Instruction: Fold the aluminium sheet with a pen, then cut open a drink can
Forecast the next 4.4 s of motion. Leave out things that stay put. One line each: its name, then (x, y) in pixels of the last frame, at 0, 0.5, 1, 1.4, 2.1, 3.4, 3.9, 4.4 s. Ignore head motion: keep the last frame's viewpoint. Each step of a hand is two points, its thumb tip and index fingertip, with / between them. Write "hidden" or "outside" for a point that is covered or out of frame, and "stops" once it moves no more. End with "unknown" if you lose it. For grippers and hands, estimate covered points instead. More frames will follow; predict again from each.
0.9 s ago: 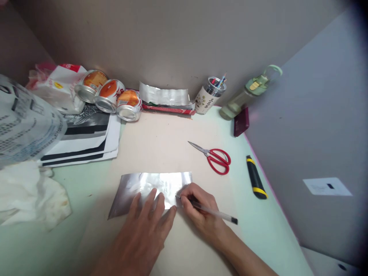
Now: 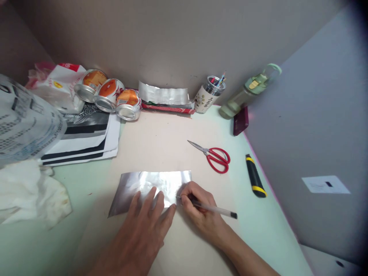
clear ballpoint pen: (208, 207) (208, 207) (216, 194) (217, 210) (210, 212) (209, 212) (208, 213) (213, 203)
right hand: (183, 195)/(185, 205) (183, 196)/(185, 205) (193, 188)/(192, 195) (189, 199)/(188, 204) (184, 200)/(185, 207) (184, 201)/(186, 211) (184, 202)/(185, 212) (187, 195)/(189, 202)

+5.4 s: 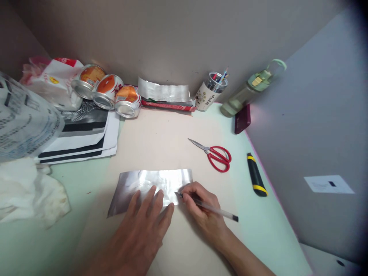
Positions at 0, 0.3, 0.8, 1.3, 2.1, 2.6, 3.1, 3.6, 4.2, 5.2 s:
right hand: (185, 194)/(184, 200) (185, 195)/(185, 202) (184, 195)/(184, 202) (186, 195)/(186, 203) (185, 197)/(184, 204) (186, 198)/(185, 207) (185, 199)/(184, 207) (185, 199)/(187, 208) (185, 199)/(188, 209) (184, 197)/(178, 201)

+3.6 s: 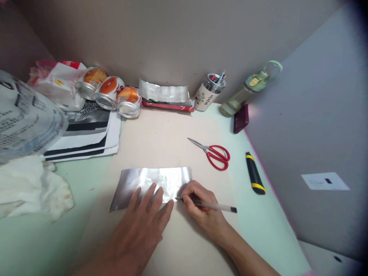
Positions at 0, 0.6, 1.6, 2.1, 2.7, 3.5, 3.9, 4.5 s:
right hand: (185, 195)/(186, 204) (185, 195)/(187, 205) (184, 194)/(178, 197) (182, 192)/(176, 196) (183, 193)/(178, 199) (182, 193)/(177, 199) (184, 193)/(179, 199) (182, 194)/(179, 203)

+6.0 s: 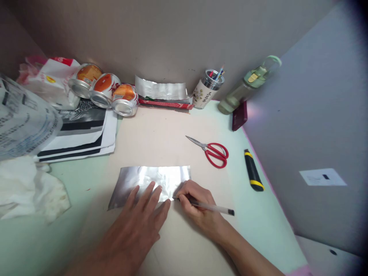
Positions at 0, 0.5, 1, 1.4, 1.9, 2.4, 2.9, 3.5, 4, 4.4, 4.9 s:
right hand: (183, 195)/(181, 205) (181, 191)/(177, 198) (180, 191)/(176, 197) (179, 192)/(175, 198) (179, 192)/(176, 199) (181, 193)/(177, 200) (179, 194)/(176, 201) (179, 193)/(177, 202) (181, 194)/(181, 205) (179, 193)/(175, 199) (177, 192)/(174, 198)

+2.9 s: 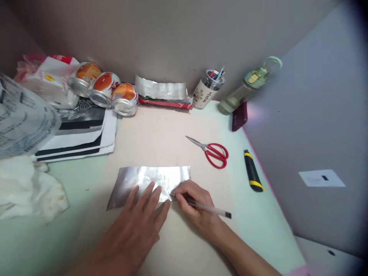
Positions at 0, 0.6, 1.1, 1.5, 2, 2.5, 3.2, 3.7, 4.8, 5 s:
clear ballpoint pen: (202, 205) (202, 206) (202, 206) (201, 202) (199, 205) (200, 205) (200, 206) (203, 203) (225, 178) (231, 176)
left hand: (164, 230)/(168, 203) (164, 231)/(168, 201) (163, 232)/(167, 203) (163, 230)/(168, 202) (164, 227)/(168, 202) (162, 226)/(167, 202) (163, 225)/(168, 201) (163, 227)/(167, 203) (145, 221)/(166, 201) (144, 223)/(166, 199)
right hand: (178, 194)/(176, 202) (179, 194)/(177, 202) (180, 194)/(181, 206) (179, 193)/(175, 199) (177, 193)/(174, 199) (178, 193)/(174, 201) (177, 193)/(175, 201) (179, 193)/(176, 200) (212, 165)/(202, 167) (221, 160)/(210, 154)

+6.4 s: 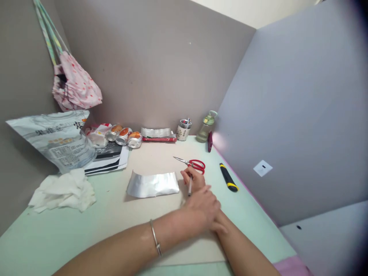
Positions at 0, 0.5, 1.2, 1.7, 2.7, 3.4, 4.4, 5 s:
clear ballpoint pen: (190, 185) (187, 185) (183, 185) (185, 185) (185, 184) (195, 180) (183, 182) (184, 181)
left hand: (240, 255)/(224, 218) (255, 275)/(250, 241) outside/(230, 223) outside/(234, 238) outside/(233, 238) (172, 237)/(174, 229) (165, 214)/(172, 201) (167, 224)/(172, 200)
right hand: (182, 170)/(185, 179) (182, 175)/(179, 178) (180, 180)/(176, 181) (179, 180)/(176, 181) (179, 179)/(180, 183) (185, 169)/(189, 179) (176, 179)/(177, 179) (176, 179)/(177, 178)

